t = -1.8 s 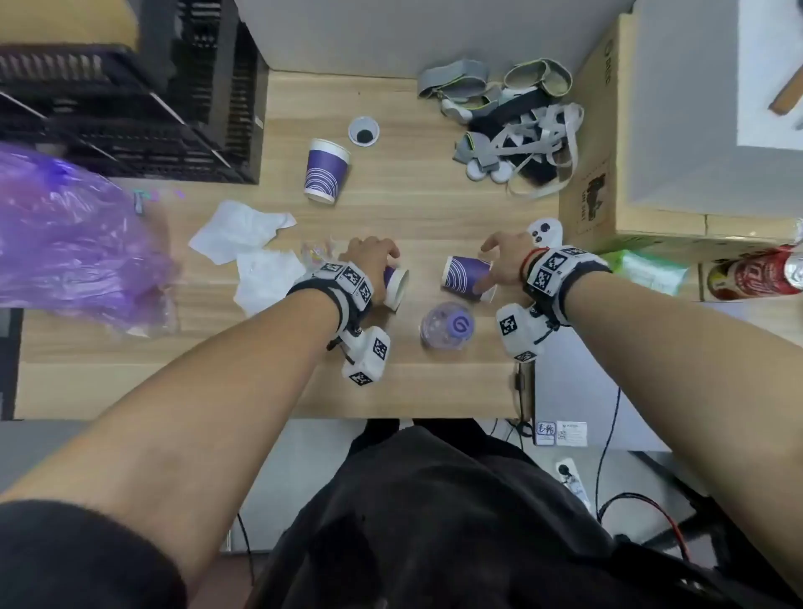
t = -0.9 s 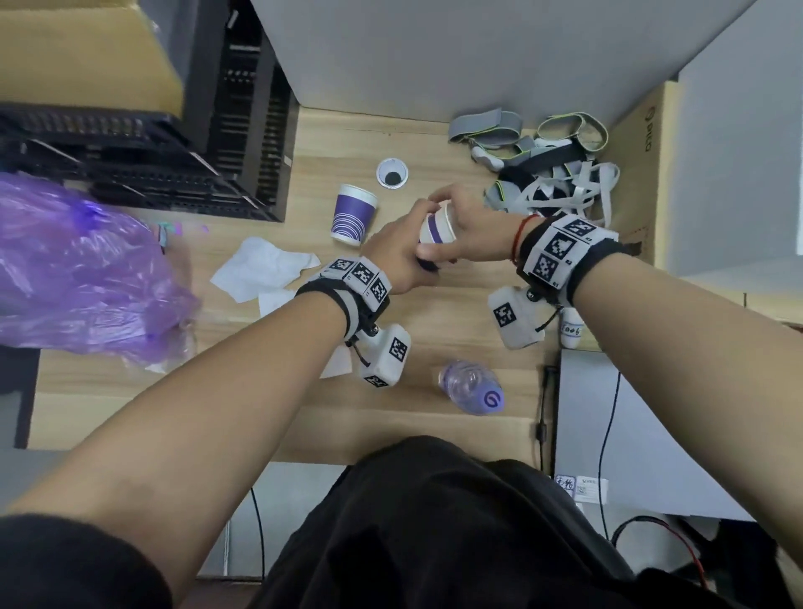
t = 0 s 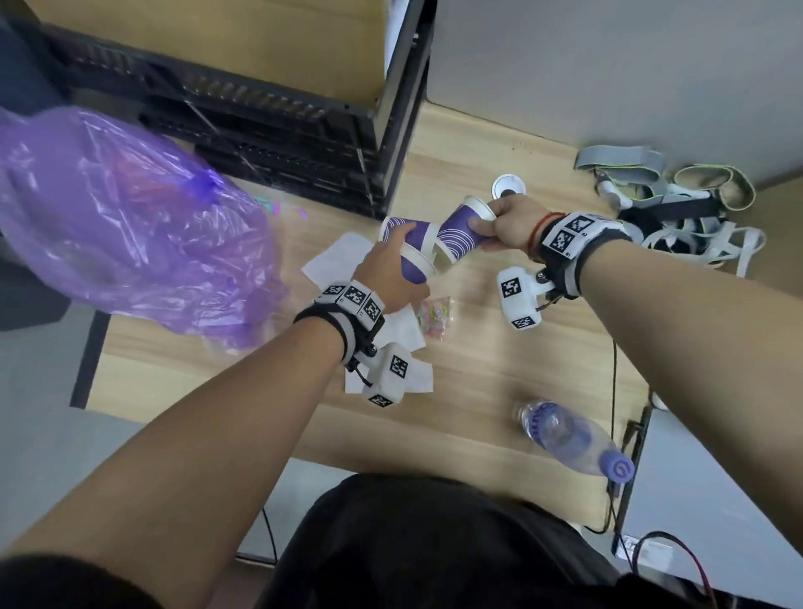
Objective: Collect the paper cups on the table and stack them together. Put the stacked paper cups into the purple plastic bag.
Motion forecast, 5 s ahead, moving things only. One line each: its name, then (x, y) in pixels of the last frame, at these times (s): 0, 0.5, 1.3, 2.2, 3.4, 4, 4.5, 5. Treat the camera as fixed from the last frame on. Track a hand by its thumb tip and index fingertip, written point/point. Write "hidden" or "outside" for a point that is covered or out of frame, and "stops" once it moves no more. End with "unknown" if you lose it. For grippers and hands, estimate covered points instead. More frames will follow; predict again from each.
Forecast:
purple paper cup: (415, 264) (413, 246) (450, 260) outside outside (221, 598) (270, 359) (120, 167)
purple paper cup: (408, 234) (432, 221) hidden hidden hidden hidden hidden hidden
purple paper cup: (463, 230) (475, 206) hidden hidden outside hidden hidden hidden
purple plastic bag: (141, 226) (141, 226) (141, 226) (141, 226) (141, 226) (141, 226) (173, 217) (222, 218)
left hand: (427, 289)/(417, 230) (433, 266)/(409, 241) (470, 301)/(460, 209) outside outside outside (131, 375)/(84, 338) (49, 255)/(53, 224)
right hand: (467, 225)/(470, 230) (456, 212)/(463, 223) (452, 214)/(459, 245) outside outside outside (236, 399)/(276, 329) (42, 169)/(128, 113)

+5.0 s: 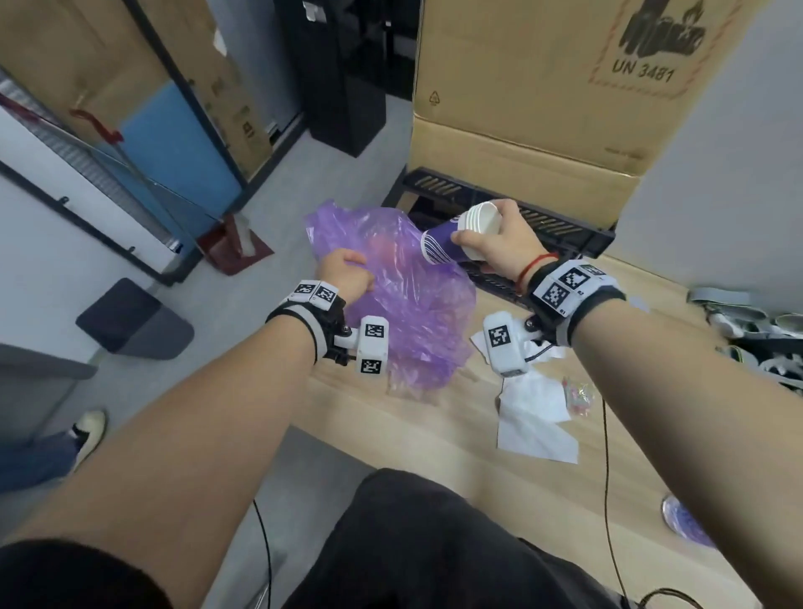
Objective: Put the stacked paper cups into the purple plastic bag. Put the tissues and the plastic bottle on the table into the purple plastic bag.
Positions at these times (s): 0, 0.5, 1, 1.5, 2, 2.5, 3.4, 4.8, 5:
purple paper cup: (449, 240) (462, 227) (467, 280) (466, 355) (465, 426) stops
purple plastic bag: (404, 291) (413, 295) (486, 371) (451, 367) (435, 402) (426, 412) (463, 415) (449, 422) (448, 428)
white tissues: (531, 402) (531, 402) (531, 402) (531, 402) (531, 402) (530, 352) (549, 362) (430, 396) (430, 396)
small clear plastic cup: hidden hidden hidden hidden hidden (465, 317) (465, 317) (435, 319) (427, 319)
left hand: (367, 284)/(366, 266) (385, 293)/(405, 297) (436, 345)/(445, 344) (470, 270)/(471, 268) (414, 324)/(416, 335) (367, 359)/(377, 359) (444, 357)/(457, 361) (388, 382)/(419, 367) (380, 364)/(409, 346)
right hand: (448, 231)/(479, 213) (466, 217)/(493, 201) (465, 283)/(465, 249) (476, 384)/(458, 357) (554, 395)/(561, 349) (545, 448)/(515, 377) (555, 381)/(550, 370) (437, 331)/(428, 326) (424, 336)/(429, 339)

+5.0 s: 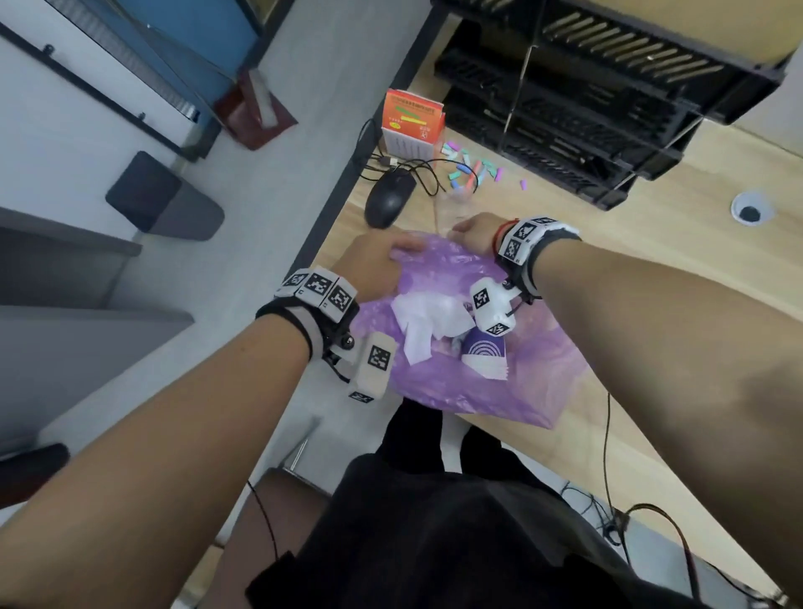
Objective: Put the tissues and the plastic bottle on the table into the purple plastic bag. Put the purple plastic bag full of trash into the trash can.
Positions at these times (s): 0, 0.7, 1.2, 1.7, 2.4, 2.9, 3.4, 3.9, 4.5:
purple plastic bag: (470, 337) (478, 309) (527, 348) (597, 407) (485, 355) (462, 283) (497, 263) (530, 282) (539, 324)
clear plastic bottle: (790, 502) (790, 502) (790, 502) outside (482, 340) (499, 277) (499, 277) hidden hidden
left hand: (387, 269)/(426, 247) (444, 234)/(470, 196) (504, 330)/(531, 281) (615, 404)/(642, 318) (431, 293)/(457, 227) (334, 164)/(374, 132) (405, 99)/(431, 136) (415, 84)/(442, 124) (445, 136)/(446, 218)
right hand: (449, 235)/(456, 238) (473, 310)/(482, 307) (649, 339)/(645, 334) outside (516, 304)/(525, 316) (523, 340)/(575, 312) (569, 322)/(569, 254) (666, 300)/(663, 290) (727, 263)/(697, 305)

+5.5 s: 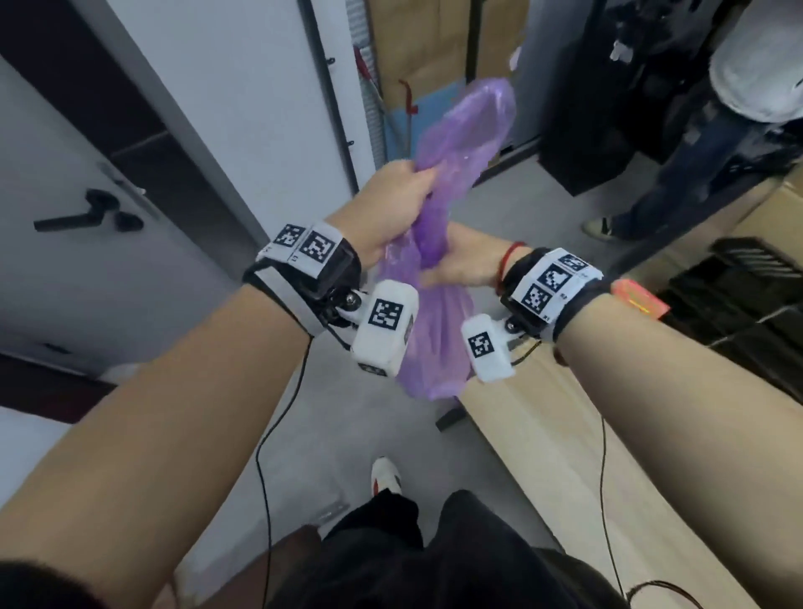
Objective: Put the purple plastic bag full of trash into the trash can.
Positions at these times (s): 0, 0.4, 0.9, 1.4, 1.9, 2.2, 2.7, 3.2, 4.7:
purple plastic bag: (437, 270) (300, 188) (296, 144) (302, 160) (324, 199) (332, 206) (337, 236) (343, 253) (338, 235)
left hand: (448, 176)/(450, 198) (276, 147)/(269, 144) (256, 124)/(260, 124) (273, 166)/(272, 166) (299, 207)/(302, 210) (310, 212)/(306, 217) (311, 247)/(310, 251) (319, 266)/(310, 275) (315, 240)/(301, 229)
right hand: (409, 291)/(391, 259) (311, 182)/(303, 176) (296, 147)/(302, 144) (323, 151)/(326, 154) (343, 186)/(342, 192) (350, 210)/(350, 210) (369, 235)/(374, 236) (383, 234)/(385, 232) (360, 205)/(358, 211)

